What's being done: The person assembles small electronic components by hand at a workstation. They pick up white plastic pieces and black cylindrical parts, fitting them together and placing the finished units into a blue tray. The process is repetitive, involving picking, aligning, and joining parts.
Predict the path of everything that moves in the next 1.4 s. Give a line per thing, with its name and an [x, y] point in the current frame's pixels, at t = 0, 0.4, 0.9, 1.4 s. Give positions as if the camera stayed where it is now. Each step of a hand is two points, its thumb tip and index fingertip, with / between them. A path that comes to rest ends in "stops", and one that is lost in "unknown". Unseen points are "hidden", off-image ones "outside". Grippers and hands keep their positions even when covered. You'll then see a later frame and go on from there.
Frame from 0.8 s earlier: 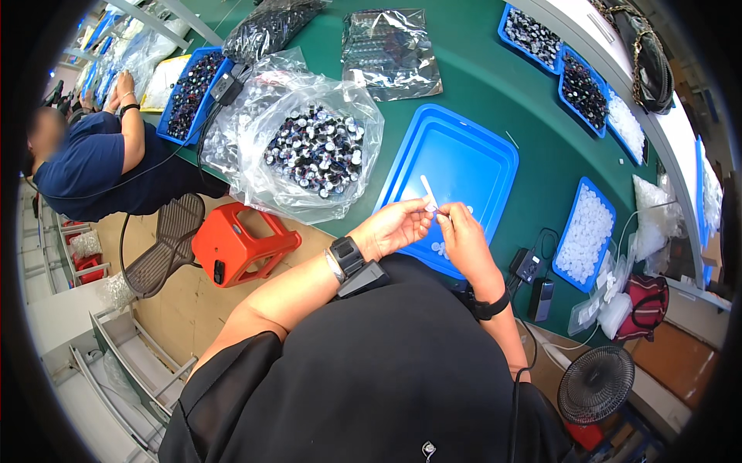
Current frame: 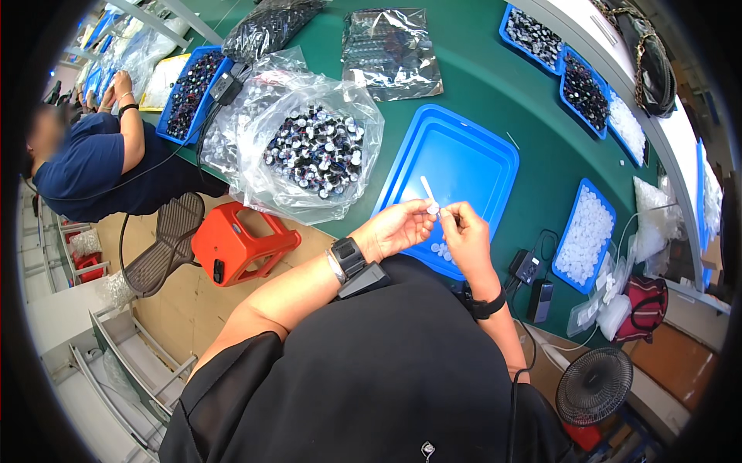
left hand: [426, 202]/[431, 209] [426, 202]/[431, 208] [428, 205]/[432, 206] [436, 213]/[437, 210]

